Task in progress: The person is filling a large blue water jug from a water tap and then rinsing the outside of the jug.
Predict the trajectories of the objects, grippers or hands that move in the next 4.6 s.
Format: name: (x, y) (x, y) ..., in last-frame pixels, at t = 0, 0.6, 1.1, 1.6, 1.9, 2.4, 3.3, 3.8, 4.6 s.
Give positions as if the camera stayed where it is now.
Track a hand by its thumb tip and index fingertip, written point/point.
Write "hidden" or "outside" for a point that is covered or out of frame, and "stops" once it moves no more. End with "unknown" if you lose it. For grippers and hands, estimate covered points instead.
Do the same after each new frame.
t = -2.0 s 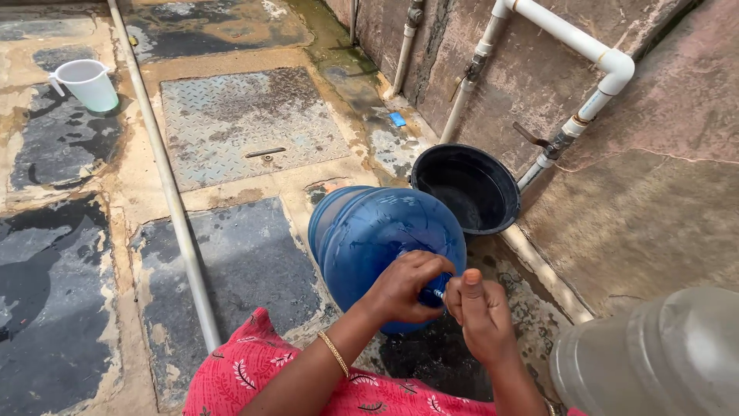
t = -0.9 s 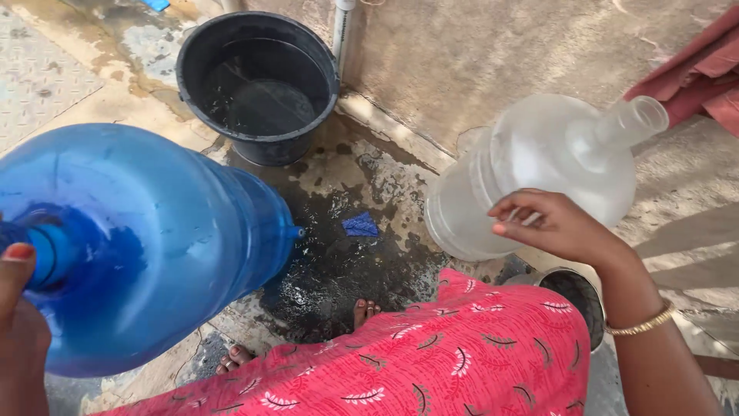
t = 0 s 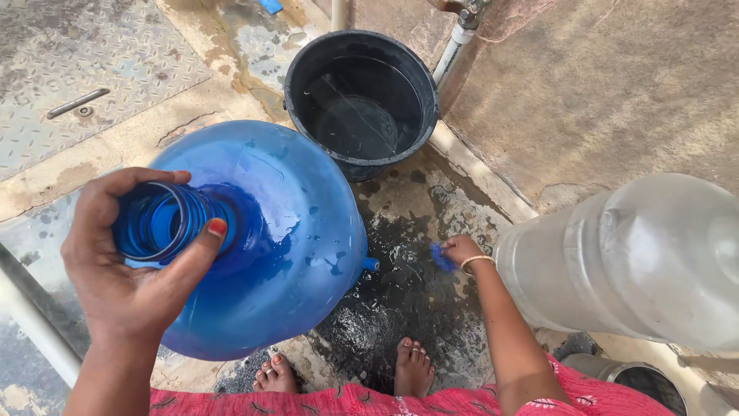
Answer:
large blue water jug: (254, 237) (196, 313) (176, 333) (190, 323) (183, 299) (169, 282) (182, 294) (182, 303) (185, 313)
small blue scrubbing cloth: (442, 257) (274, 237) (219, 157) (173, 148) (176, 305) (245, 326) (302, 305) (348, 247) (342, 243)
left hand: (210, 219)/(145, 177) (157, 240)/(93, 211) (118, 204)/(98, 204) (86, 210)/(72, 207) (57, 217)/(51, 215) (7, 198)/(10, 197) (2, 205)/(9, 189) (15, 212)/(23, 193) (15, 237)/(21, 216)
right hand: (445, 251)/(446, 252) (284, 249)/(298, 242) (204, 187)/(193, 142) (167, 179)/(156, 131) (158, 384)/(132, 320) (243, 359)/(237, 300) (285, 347)/(315, 267) (351, 258)/(349, 226) (361, 239)/(336, 220)

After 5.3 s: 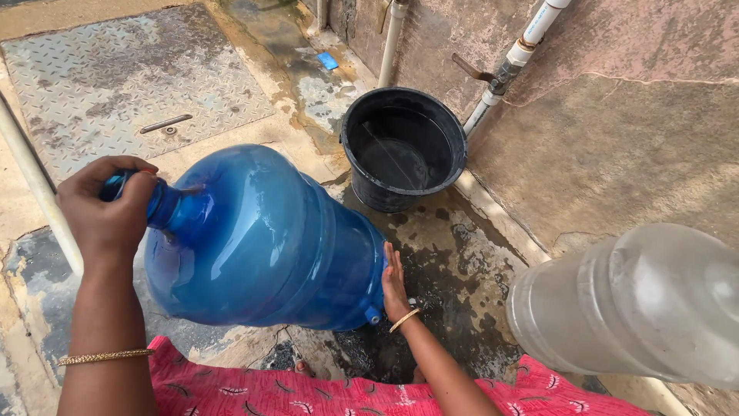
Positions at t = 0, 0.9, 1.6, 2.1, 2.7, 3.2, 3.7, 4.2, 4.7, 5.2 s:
large blue water jug: (263, 240) (277, 279) (289, 256) (290, 261) (285, 252) (289, 251) (294, 249) (305, 251) (301, 254) (308, 265)
small blue scrubbing cloth: (383, 259) (387, 270) (396, 247) (406, 292) (410, 296) (393, 249) (369, 266) (350, 257) (336, 270) (293, 194)
left hand: (149, 179)/(156, 176) (153, 186)/(154, 181) (169, 187)/(175, 178) (164, 194)/(171, 179) (150, 193)/(157, 174) (161, 190)/(170, 173) (168, 183)/(174, 170) (187, 182)/(194, 177) (230, 178)/(225, 175) (258, 182)/(246, 181)
right hand: (388, 270)/(387, 241) (399, 250)/(385, 259) (386, 244)/(394, 241) (436, 255)/(410, 273) (406, 299)/(411, 280) (380, 254)/(396, 238) (348, 302)/(368, 261) (321, 321)/(349, 257) (295, 346)/(320, 263) (267, 231)/(281, 185)

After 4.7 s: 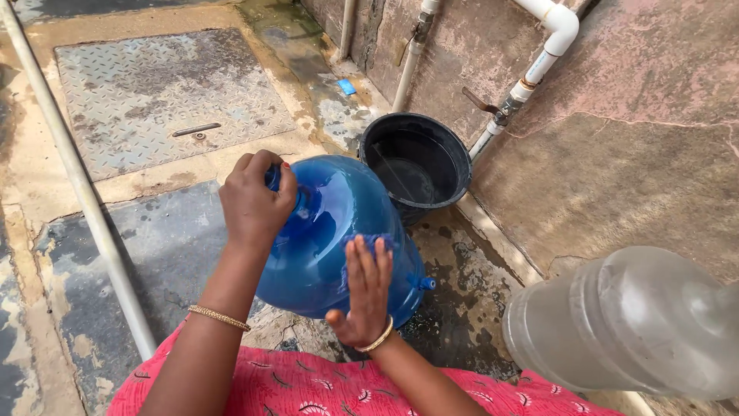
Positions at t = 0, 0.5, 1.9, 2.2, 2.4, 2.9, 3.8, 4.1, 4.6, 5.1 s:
small blue scrubbing cloth: (367, 252) (333, 186) (334, 198) (303, 266) (363, 227) (375, 262) (393, 250) (347, 288) (388, 255) (405, 284)
left hand: (284, 168)/(279, 166) (307, 173)/(296, 172) (307, 183)/(302, 183) (308, 183)/(303, 183) (312, 185)/(305, 185) (284, 174)/(282, 174) (291, 180)/(289, 180) (282, 176)/(281, 176) (258, 182)/(259, 181) (255, 180)/(255, 176)
right hand: (329, 313)/(353, 246) (310, 216)/(322, 179) (320, 229)/(319, 182) (292, 314)/(286, 273) (363, 239)/(361, 205) (367, 274)/(361, 254) (392, 252)/(400, 238) (343, 291)/(345, 283) (384, 253)/(386, 244) (389, 289)/(414, 277)

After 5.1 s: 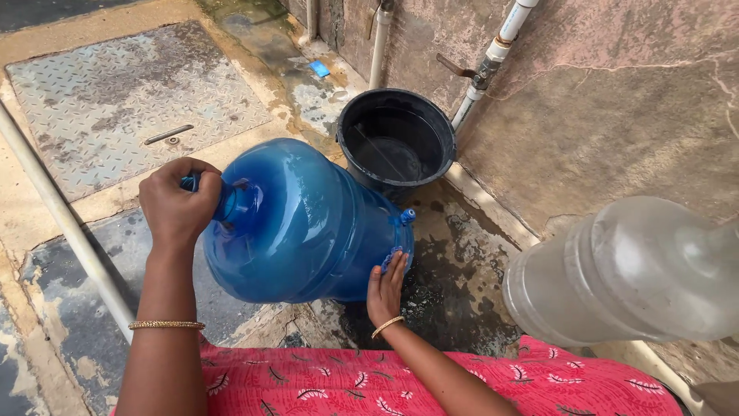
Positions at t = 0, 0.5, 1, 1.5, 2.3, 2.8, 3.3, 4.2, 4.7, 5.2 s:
large blue water jug: (306, 225) (308, 225) (308, 227) (307, 229) (318, 227) stops
small blue scrubbing cloth: (393, 260) (417, 248) (416, 240) (424, 240) (435, 240) (406, 234) (359, 265) (272, 296) (315, 287) (366, 237)
left hand: (210, 174)/(212, 171) (202, 178)/(207, 172) (228, 191)/(191, 184) (222, 194)/(193, 184) (238, 196)/(197, 190) (256, 199)/(220, 185) (264, 191)/(225, 181) (264, 186)/(230, 177) (250, 189)/(220, 182) (237, 203)/(212, 194)
right hand: (376, 267)/(401, 252) (417, 243)/(427, 240) (417, 240)/(420, 238) (428, 243)/(418, 253) (435, 230)/(421, 239) (411, 233)/(411, 220) (347, 292)/(363, 253) (293, 315)/(266, 291) (315, 316)/(327, 272) (365, 257)/(373, 216)

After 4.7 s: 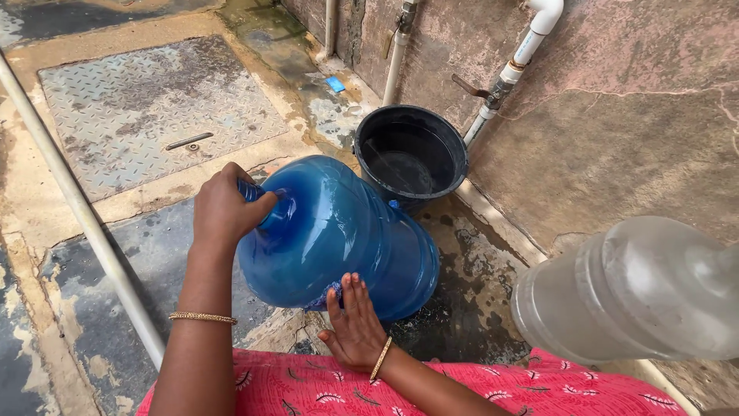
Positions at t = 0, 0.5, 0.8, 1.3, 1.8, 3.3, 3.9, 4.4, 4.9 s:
large blue water jug: (335, 238) (336, 242) (331, 242) (350, 246) (348, 259) (358, 252) (354, 238) (356, 236) (342, 250)
small blue scrubbing cloth: (329, 296) (380, 250) (413, 250) (434, 270) (449, 285) (407, 249) (429, 296) (393, 240) (364, 277)
left hand: (274, 198)/(246, 190) (259, 211)/(236, 201) (246, 213)/(222, 208) (276, 228)/(247, 218) (269, 233)/(234, 213) (294, 218)/(266, 193) (299, 208)/(266, 193) (295, 208)/(260, 200) (284, 205)/(247, 200)
right hand: (327, 324)/(342, 282) (379, 269)/(388, 230) (407, 256)/(425, 238) (444, 274)/(420, 275) (453, 277)/(437, 283) (388, 290)/(412, 246) (416, 299)/(435, 289) (381, 282)/(398, 239) (337, 344)/(367, 275)

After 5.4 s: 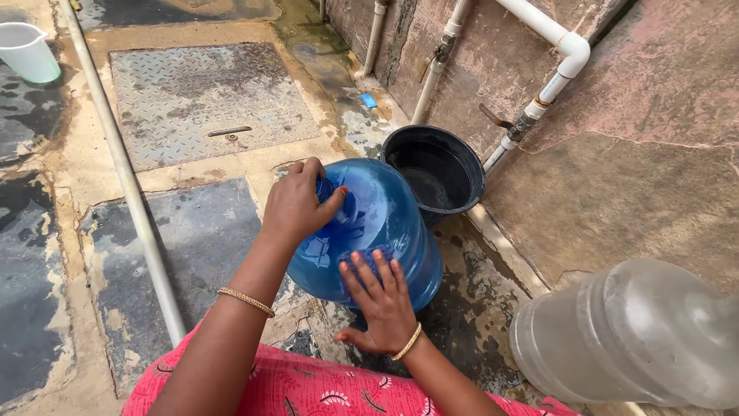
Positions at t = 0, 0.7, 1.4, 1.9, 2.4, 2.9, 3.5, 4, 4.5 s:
large blue water jug: (364, 235) (365, 243) (376, 243) (361, 247) (355, 242) (356, 234) (351, 247) (355, 250) (352, 254)
small blue scrubbing cloth: (367, 261) (329, 247) (342, 247) (391, 188) (388, 232) (351, 295) (350, 290) (375, 284) (401, 253)
left hand: (344, 192)/(318, 177) (355, 178)/(332, 166) (373, 185)/(357, 170) (339, 189)/(324, 182) (342, 185)/(323, 178) (338, 195)/(312, 176) (302, 194)/(276, 185) (301, 197)/(270, 187) (297, 203)/(275, 188)
right hand: (345, 320)/(360, 254) (297, 301)/(328, 244) (318, 293)/(339, 236) (373, 205)/(393, 173) (375, 253)/(384, 214) (333, 321)/(327, 296) (321, 337)/(358, 282) (344, 328)/(384, 275) (401, 276)/(412, 245)

